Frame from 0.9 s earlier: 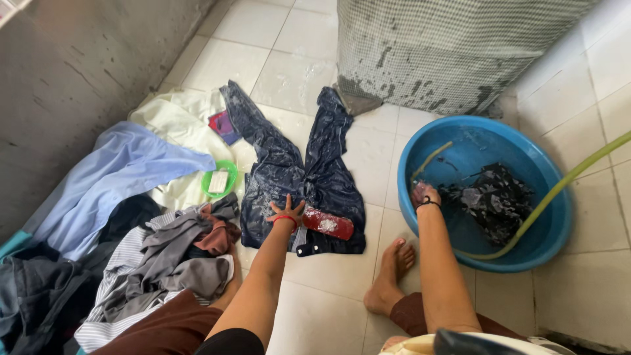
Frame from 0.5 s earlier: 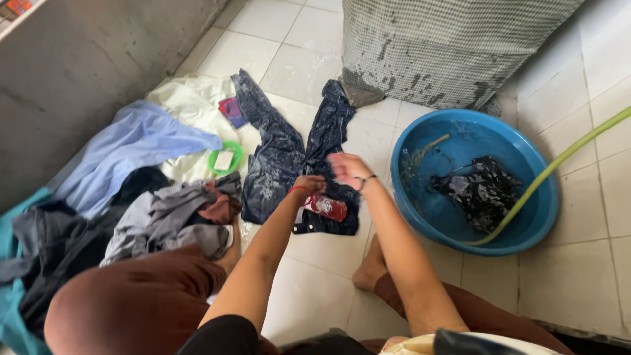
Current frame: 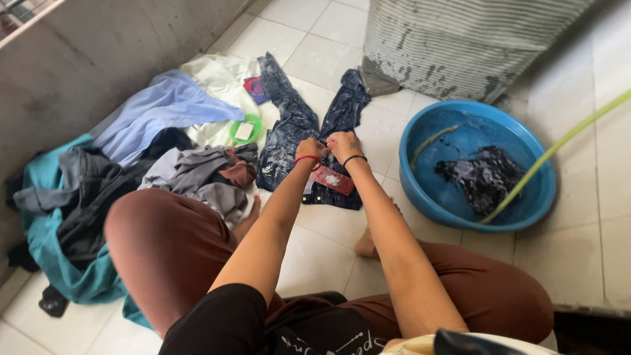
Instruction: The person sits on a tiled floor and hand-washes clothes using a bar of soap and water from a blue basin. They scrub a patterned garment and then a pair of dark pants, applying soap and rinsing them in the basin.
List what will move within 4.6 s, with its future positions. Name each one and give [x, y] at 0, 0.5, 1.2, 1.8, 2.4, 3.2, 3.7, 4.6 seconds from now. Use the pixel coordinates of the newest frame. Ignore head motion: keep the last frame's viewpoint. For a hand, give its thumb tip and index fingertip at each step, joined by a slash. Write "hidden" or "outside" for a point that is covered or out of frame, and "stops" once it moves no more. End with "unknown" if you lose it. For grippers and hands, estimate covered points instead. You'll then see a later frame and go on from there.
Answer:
red scrub brush: [332, 180] [332, 179] [351, 163] [348, 184] [369, 182] [329, 193] [363, 184] [373, 187]
dark navy pants: [310, 138] [310, 138] [310, 138] [314, 130] [317, 121] stops
left hand: [330, 153]/[324, 149] [311, 178]/[313, 164] [303, 186]/[309, 172] [298, 171]/[300, 166] [301, 195]/[316, 186] [304, 197]/[320, 187] stops
right hand: [330, 143]/[328, 140] [323, 179]/[324, 160] [342, 164]/[347, 144] [339, 183]/[354, 165] [349, 175]/[360, 168] [328, 180]/[337, 175] [353, 178]/[360, 167] [355, 180]/[365, 165]

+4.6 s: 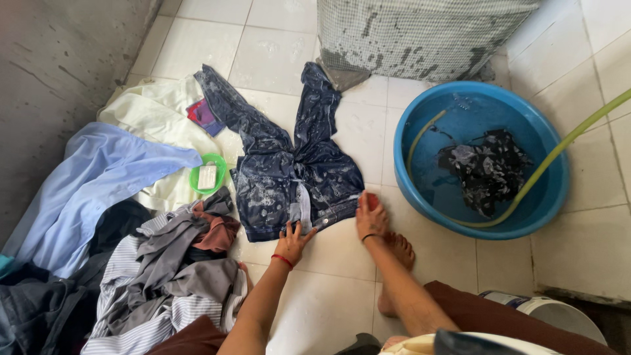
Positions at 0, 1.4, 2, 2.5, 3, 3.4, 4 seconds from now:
red scrub brush: [371, 204] [352, 210] [348, 207] [326, 224] [343, 210] [386, 195] [399, 208]
left hand: [298, 245]/[315, 227] [313, 231]/[309, 205] [318, 233]/[309, 204] [320, 231]/[309, 204] [318, 233]/[310, 204] [313, 236]/[303, 209] [329, 244]/[328, 239]
right hand: [353, 210]/[360, 190] [346, 224]/[347, 203] [338, 218]/[342, 203] [342, 220]/[337, 201] [343, 222]/[342, 202] [376, 203]/[389, 181] [354, 228]/[356, 221]

